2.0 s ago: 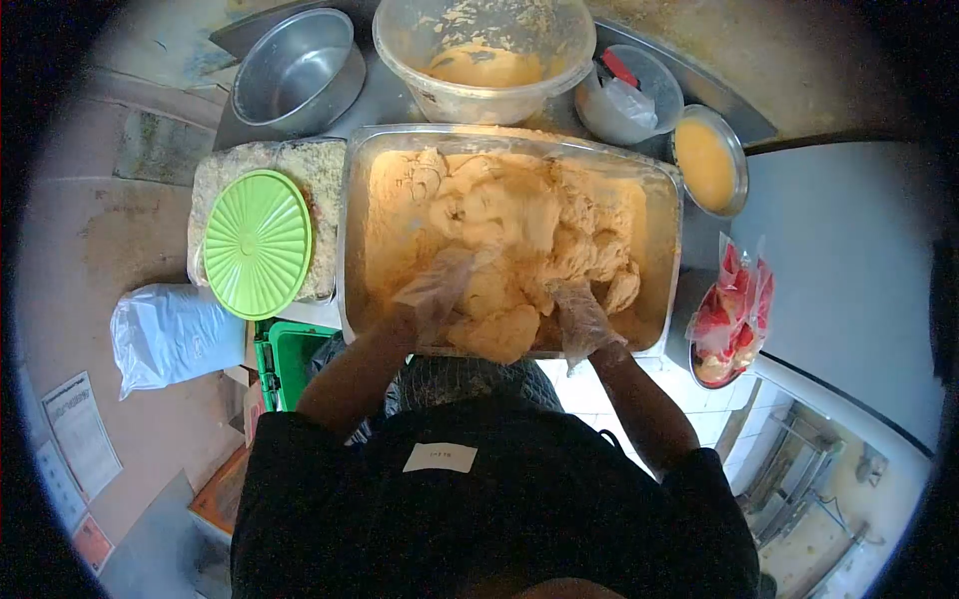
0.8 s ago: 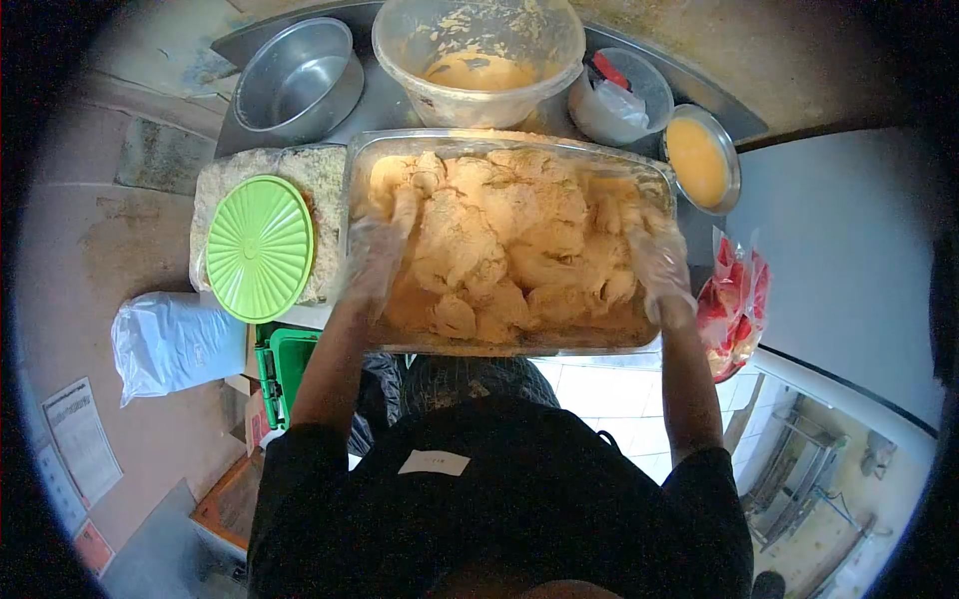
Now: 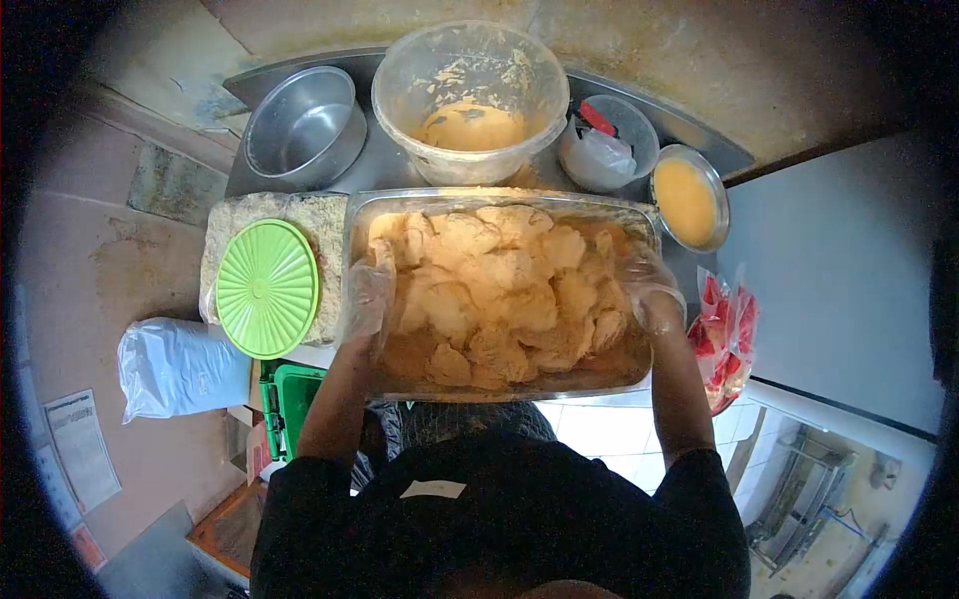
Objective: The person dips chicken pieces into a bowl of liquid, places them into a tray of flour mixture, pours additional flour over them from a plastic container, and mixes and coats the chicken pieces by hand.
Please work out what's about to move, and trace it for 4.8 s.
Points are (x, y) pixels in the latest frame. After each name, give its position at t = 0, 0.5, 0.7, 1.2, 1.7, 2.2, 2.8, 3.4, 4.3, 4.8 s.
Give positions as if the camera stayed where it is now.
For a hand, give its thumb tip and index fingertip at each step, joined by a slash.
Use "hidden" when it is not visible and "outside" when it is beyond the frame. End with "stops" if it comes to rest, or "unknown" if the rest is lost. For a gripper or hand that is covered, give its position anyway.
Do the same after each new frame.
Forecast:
left hand: (398, 262)/(391, 263) (445, 240)/(452, 248) (421, 252)/(426, 256) (466, 234)/(474, 225) (428, 290)/(424, 289) (418, 260)/(420, 265) (452, 261)/(466, 271) (435, 246)/(436, 245) (460, 239)/(469, 242) (410, 272)/(412, 273)
right hand: (619, 255)/(616, 240) (551, 234)/(542, 234) (593, 224)/(573, 226) (549, 228)/(538, 226) (595, 309)/(600, 292) (592, 290)/(589, 279) (568, 267)/(558, 263) (558, 232)/(560, 222) (544, 227)/(540, 218) (584, 297)/(591, 278)

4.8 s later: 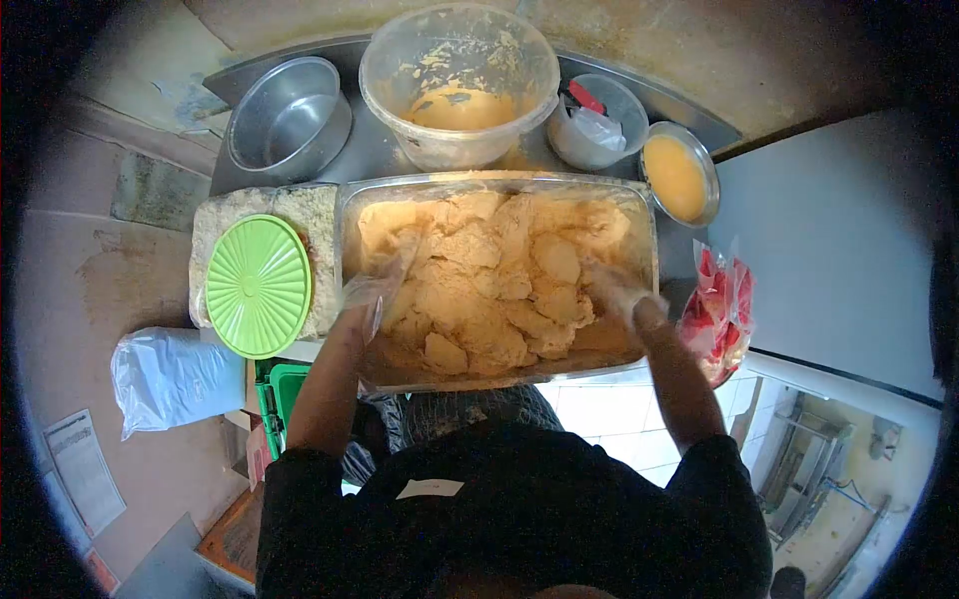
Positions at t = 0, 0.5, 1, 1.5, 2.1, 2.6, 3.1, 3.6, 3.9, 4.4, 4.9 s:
left hand: (404, 259)/(405, 260) (413, 248)/(416, 250) (442, 229)/(453, 232) (396, 233)/(391, 229) (399, 237)/(399, 232) (431, 269)/(436, 263) (410, 267)/(404, 268) (494, 262)/(493, 265) (428, 233)/(429, 236) (447, 219)/(451, 221) (433, 225)/(431, 222)
right hand: (581, 275)/(587, 256) (597, 239)/(583, 239) (546, 211)/(550, 204) (578, 213)/(579, 204) (579, 220)/(562, 212) (583, 268)/(581, 263) (602, 262)/(596, 247) (549, 282)/(543, 271) (611, 259)/(600, 248) (533, 221)/(528, 215) (516, 211)/(518, 202)

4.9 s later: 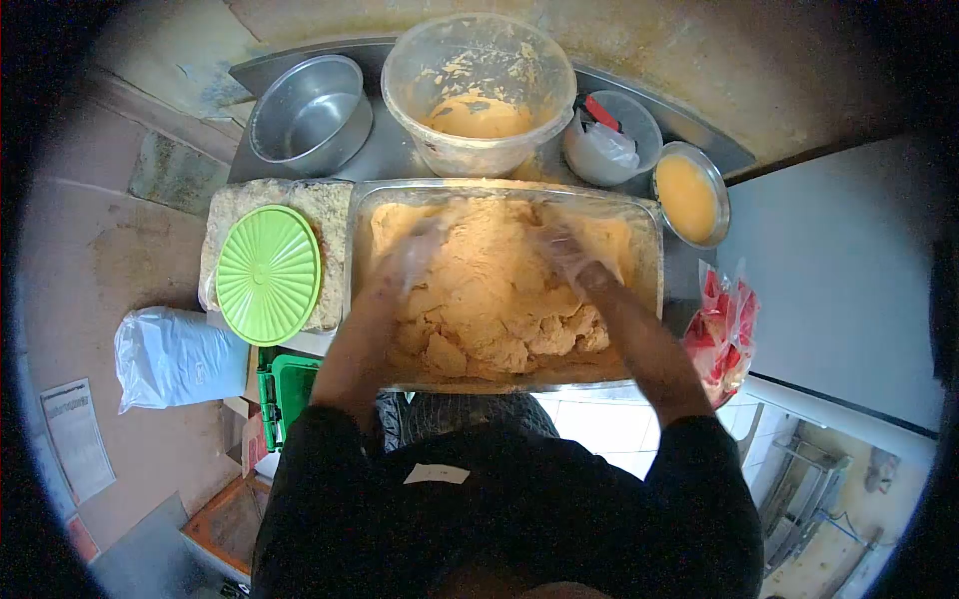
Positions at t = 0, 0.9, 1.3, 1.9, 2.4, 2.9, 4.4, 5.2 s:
pile of flour-coated chicken pieces: (494, 288) (504, 300) (533, 300) (520, 289) (523, 287) (523, 284) (527, 277) (515, 294)
left hand: (444, 229)/(443, 226) (420, 284)/(411, 270) (481, 271)/(483, 266) (402, 254)/(413, 230) (501, 280)/(498, 290) (466, 253)/(467, 234) (507, 239)/(503, 234) (483, 258)/(496, 260)
right hand: (527, 222)/(529, 212) (597, 312)/(590, 310) (593, 301)/(575, 307) (616, 307)/(607, 283) (551, 325)/(548, 323) (605, 304)/(610, 271) (574, 219)/(558, 229) (575, 327)/(578, 300)

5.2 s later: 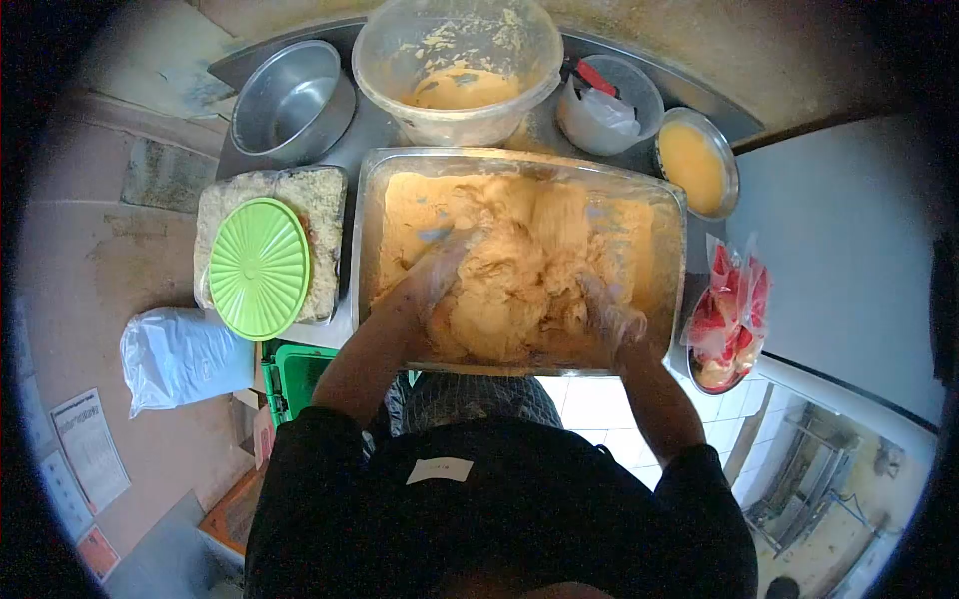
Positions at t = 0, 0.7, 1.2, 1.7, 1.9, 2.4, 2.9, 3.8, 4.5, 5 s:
left hand: (473, 237)/(490, 238) (464, 221)/(472, 226) (426, 208)/(430, 209) (468, 215)/(480, 215) (465, 215)/(477, 212) (417, 215)/(411, 201) (494, 191)/(488, 201) (450, 219)/(459, 212) (496, 275)/(507, 253) (432, 275)/(440, 236)
right hand: (578, 306)/(580, 276) (576, 264)/(585, 246) (631, 260)/(636, 243) (571, 226)/(564, 215) (572, 242)/(558, 212) (596, 193)/(593, 185) (581, 189)/(567, 185) (573, 244)/(563, 238) (565, 294)/(554, 287) (603, 302)/(598, 276)

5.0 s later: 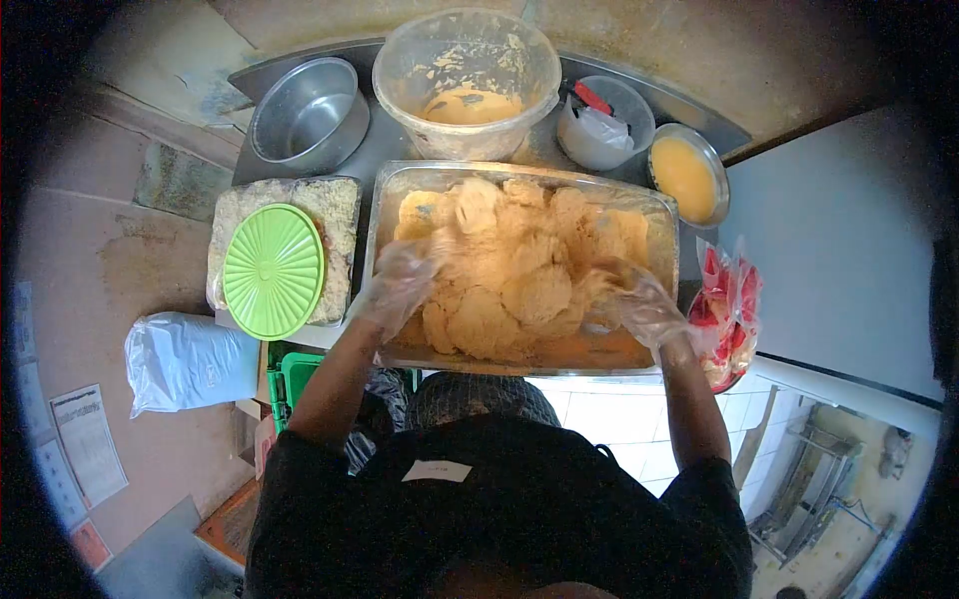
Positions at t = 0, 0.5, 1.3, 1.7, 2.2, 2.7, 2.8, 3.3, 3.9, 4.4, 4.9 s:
pile of flour-coated chicken pieces: (509, 270) (513, 266) (489, 260) (508, 265) (491, 273) (475, 280) (478, 278) (524, 271) (514, 274) (522, 271) (512, 283)
left hand: (441, 279)/(449, 243) (448, 313)/(463, 290) (410, 266)/(411, 243) (463, 224)/(462, 233) (409, 245)/(416, 232) (426, 250)/(429, 237) (428, 246)/(433, 235) (481, 227)/(500, 224) (433, 218)/(435, 211) (473, 189)/(483, 181) (476, 223)/(484, 216)
right hand: (601, 303)/(596, 280) (520, 310)/(510, 303) (527, 290)/(534, 247) (579, 257)/(588, 246) (591, 242)/(565, 257) (494, 278)/(491, 257) (536, 260)/(528, 243) (570, 243)/(564, 242) (597, 224)/(598, 224) (606, 216)/(587, 217) (545, 235)/(541, 233)

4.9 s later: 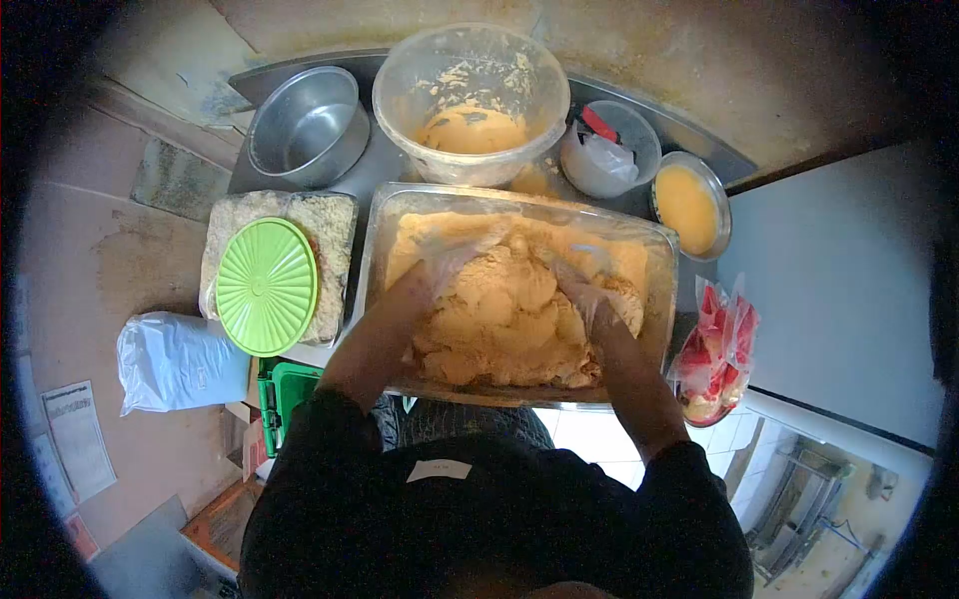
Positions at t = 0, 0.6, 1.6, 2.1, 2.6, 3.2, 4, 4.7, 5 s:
pile of flour-coated chicken pieces: (506, 311) (514, 303) (526, 302) (512, 304) (525, 297) (520, 297) (520, 296) (521, 293) (525, 287)
left hand: (474, 249)/(482, 240) (412, 300)/(415, 277) (447, 317)/(443, 289) (477, 306)/(485, 300) (431, 315)/(432, 301) (446, 307)/(444, 295) (450, 268)/(459, 272) (428, 209)/(431, 213) (475, 204)/(476, 217)
right hand: (543, 265)/(539, 262) (627, 328)/(617, 304) (594, 363)/(593, 345) (538, 342)/(533, 326) (582, 360)/(572, 336) (581, 338)/(578, 327) (565, 311)/(565, 293) (628, 245)/(632, 234) (612, 239)/(620, 233)

